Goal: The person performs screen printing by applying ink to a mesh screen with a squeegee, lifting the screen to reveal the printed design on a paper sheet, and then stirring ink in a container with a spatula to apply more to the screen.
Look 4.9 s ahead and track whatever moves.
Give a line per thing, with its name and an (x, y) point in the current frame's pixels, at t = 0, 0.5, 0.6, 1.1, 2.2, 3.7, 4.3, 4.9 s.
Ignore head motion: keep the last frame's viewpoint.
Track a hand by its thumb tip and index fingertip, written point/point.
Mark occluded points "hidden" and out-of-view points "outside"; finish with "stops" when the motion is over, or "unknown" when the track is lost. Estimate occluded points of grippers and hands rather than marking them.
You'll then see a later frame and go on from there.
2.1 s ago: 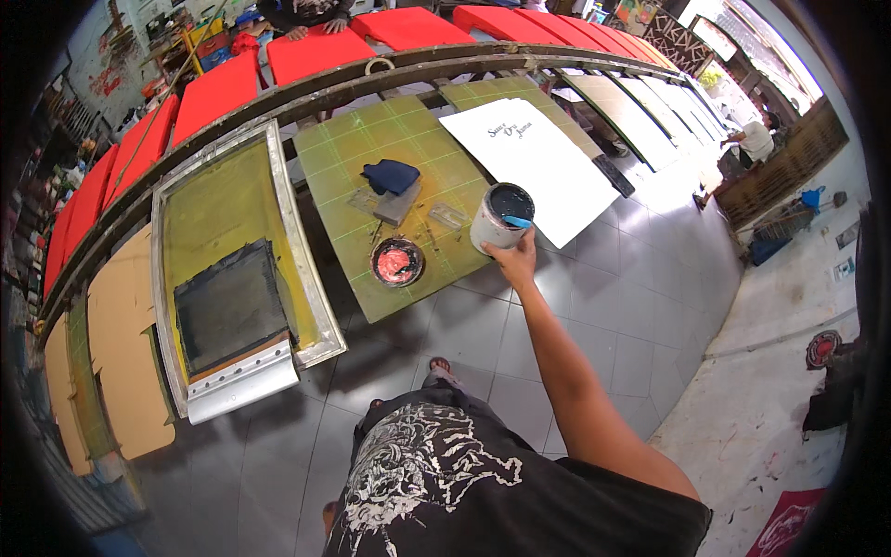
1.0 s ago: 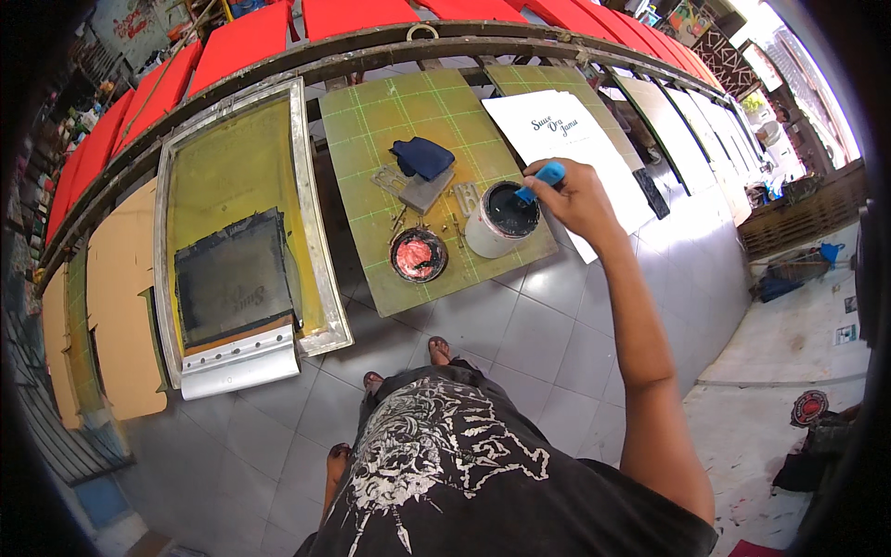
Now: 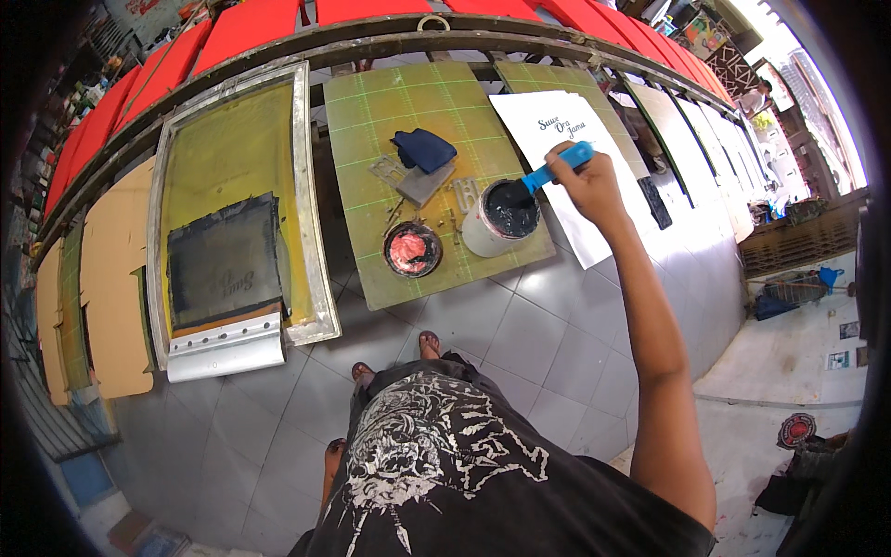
white tub of black ink: (501, 217) (501, 217) (501, 217) (501, 217) (501, 217) (353, 247) (123, 271) (147, 279)
blue-handled spatula: (535, 181) (545, 178) (538, 197) (555, 189) (539, 204) (345, 250) (76, 283) (81, 298)
left hand: (343, 440)/(345, 436) (349, 443)/(349, 444) (349, 443)/(350, 444) (325, 448)/(327, 448) (495, 280)/(455, 223) (383, 305)/(308, 222) (140, 302)/(108, 265) (162, 304)/(133, 272)
right hand: (545, 162)/(548, 167) (562, 156)/(564, 163) (560, 163)/(561, 169) (581, 163)/(580, 166) (572, 188)/(573, 184) (383, 232)/(407, 177) (58, 264)/(70, 251) (66, 286)/(81, 269)

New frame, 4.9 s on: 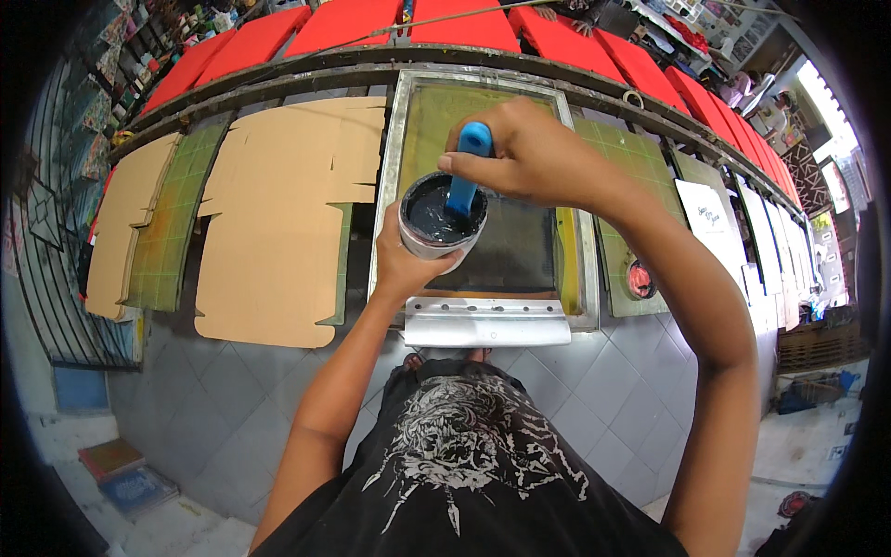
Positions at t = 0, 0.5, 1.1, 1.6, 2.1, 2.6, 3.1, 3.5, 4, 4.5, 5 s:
white tub of black ink: (441, 217) (433, 220) (424, 233) (413, 233) (413, 233) (414, 228) (419, 228) (422, 229) (421, 225) (422, 224) (414, 207)
blue-handled spatula: (462, 191) (452, 194) (429, 182) (432, 183) (448, 183) (457, 182) (451, 196) (450, 180) (458, 177) (455, 190) (485, 184)
left hand: (460, 252)/(418, 200) (451, 258)/(408, 203) (444, 268)/(397, 214) (434, 261)/(388, 216) stops
right hand: (447, 158)/(482, 158) (438, 160)/(465, 162) (429, 172)/(451, 168) (431, 168)/(445, 167) (453, 160)/(460, 165) (465, 162)/(473, 169) (449, 174)/(457, 173) (454, 168)/(464, 167) (460, 163)/(469, 161) (454, 156)/(464, 163) (540, 145)/(529, 158)

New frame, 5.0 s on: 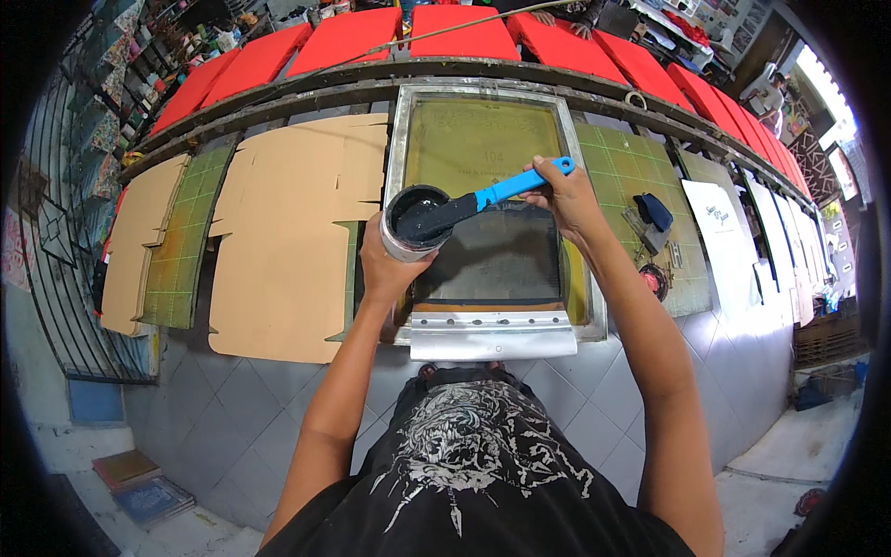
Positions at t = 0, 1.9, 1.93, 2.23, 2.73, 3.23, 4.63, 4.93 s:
white tub of black ink: (416, 224) (508, 203) (509, 203) (516, 205) (506, 202) (454, 196) (392, 190) (390, 187)
blue-handled spatula: (484, 199) (583, 205) (583, 205) (588, 210) (583, 211) (545, 199) (518, 212) (502, 217)
left hand: (435, 248)/(394, 210) (498, 228)/(500, 184) (498, 228)/(501, 183) (501, 226)/(508, 183) (486, 221)/(498, 180) (435, 219)/(442, 175) (399, 220)/(371, 178) (401, 215)/(367, 177)
right hand: (536, 157)/(527, 170) (629, 196)/(617, 199) (629, 196)/(617, 198) (632, 202)/(621, 206) (628, 205)/(617, 208) (594, 185)/(581, 191) (572, 207)/(561, 213) (537, 207)/(531, 209)

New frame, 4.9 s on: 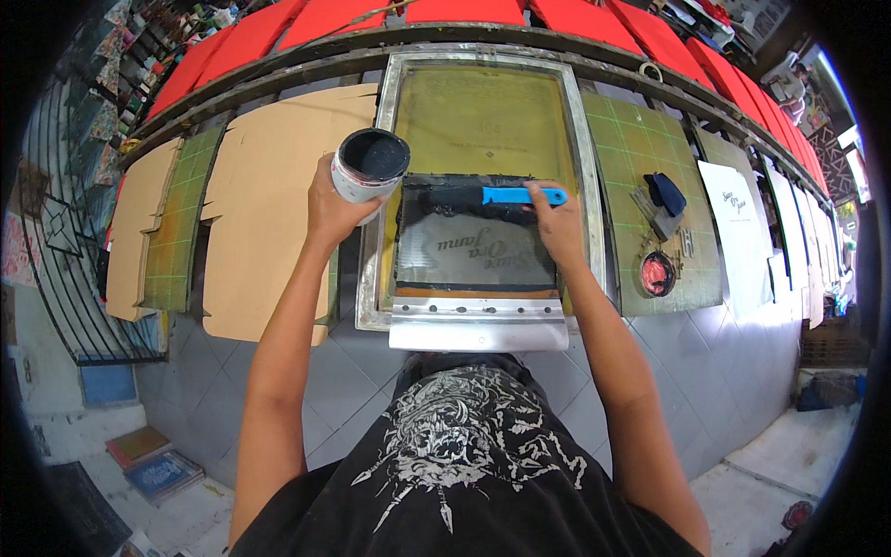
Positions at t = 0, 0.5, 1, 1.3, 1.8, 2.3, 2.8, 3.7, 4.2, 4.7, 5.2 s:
white tub of black ink: (369, 166) (363, 164) (363, 164) (369, 167) (382, 172) (445, 190) (571, 173) (727, 288) (715, 281) (706, 283) (706, 283)
blue-handled spatula: (493, 195) (475, 203) (511, 208) (522, 201) (549, 154) (434, 134) (559, 162) (748, 300) (731, 293) stops
left hand: (381, 195)/(345, 156) (379, 192)/(339, 153) (384, 191)/(344, 156) (389, 195)/(350, 161) (402, 198)/(360, 162) (469, 195)/(429, 150) (570, 206)/(551, 144) (712, 311)/(710, 266) (705, 311)/(692, 258) (610, 405)/(607, 385) (408, 379)/(392, 366)
right hand: (531, 185)/(526, 186) (491, 209)/(489, 197) (563, 200)/(553, 204) (570, 204)/(558, 209) (609, 149)/(598, 155) (415, 148)/(436, 130) (724, 318)/(715, 309) (678, 316)/(690, 304) (672, 313)/(685, 298) (645, 369)/(656, 356) (504, 338)/(494, 314)

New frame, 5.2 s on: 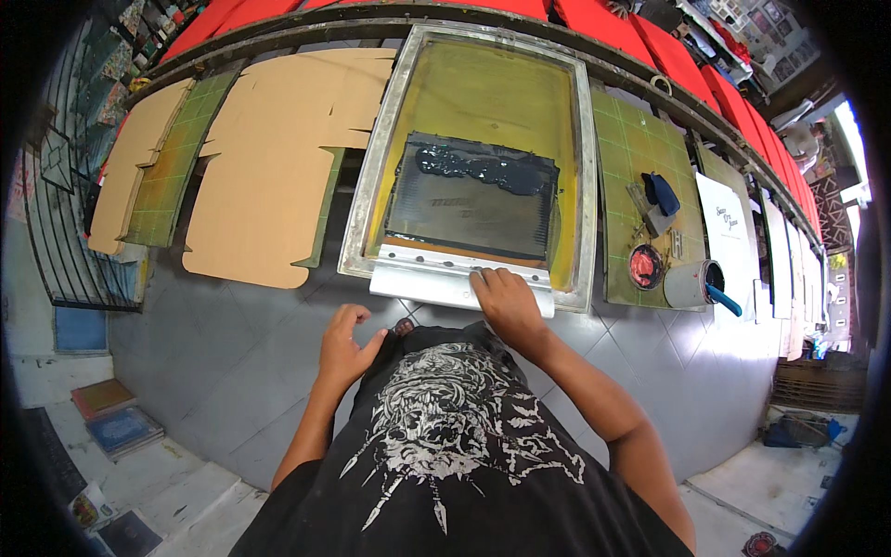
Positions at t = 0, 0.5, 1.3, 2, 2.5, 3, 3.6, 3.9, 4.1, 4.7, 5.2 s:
aluminium-handled squeegee: (461, 280) (495, 176) (492, 150) (471, 255) (464, 276) (463, 271) (463, 271) (477, 259) (482, 252) stops
metal-framed yellow mesh screen: (482, 152) (482, 152) (482, 152) (482, 152) (482, 152) (482, 152) (483, 146) (493, 126) (494, 130) stops
left hand: (382, 335)/(367, 318) (379, 311)/(367, 277) (376, 313)/(366, 278) (372, 313)/(364, 276) (371, 310)/(357, 275) (357, 273)/(336, 251) (353, 228)/(351, 231) (354, 215)/(357, 218) (357, 209)/(360, 216) (346, 230)/(345, 227) (351, 450)/(348, 454)
right hand: (486, 305)/(479, 277) (518, 198)/(514, 170) (504, 163)/(501, 147) (489, 274)/(481, 244) (476, 306)/(476, 269) (598, 286)/(610, 282) (592, 271)/(580, 283) (604, 261)/(591, 272) (606, 253)/(594, 265) (609, 266)/(598, 260) (499, 386)/(500, 383)

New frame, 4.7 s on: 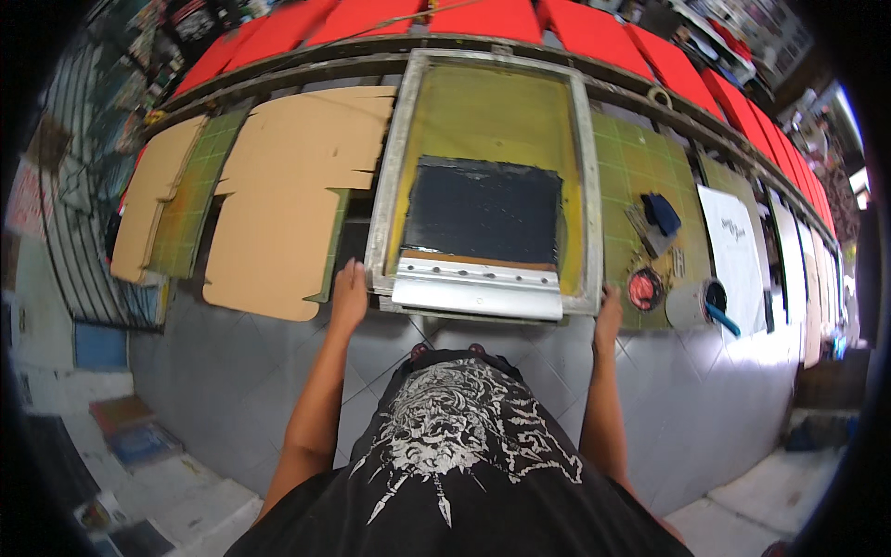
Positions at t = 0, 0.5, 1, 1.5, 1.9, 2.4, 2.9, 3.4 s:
left hand: (357, 265)/(357, 261) (367, 469)/(363, 472) (286, 440)/(290, 439) (284, 452)/(285, 455) (262, 406)/(264, 406) (304, 396)/(305, 397) (284, 364)/(284, 369) (361, 388)/(355, 384)
right hand: (613, 291)/(603, 285) (510, 409)/(511, 406) (389, 372)/(395, 372) (367, 304)/(366, 300) (408, 394)/(417, 388) (416, 349)/(422, 349) (403, 457)/(412, 461) (438, 506)/(440, 506)

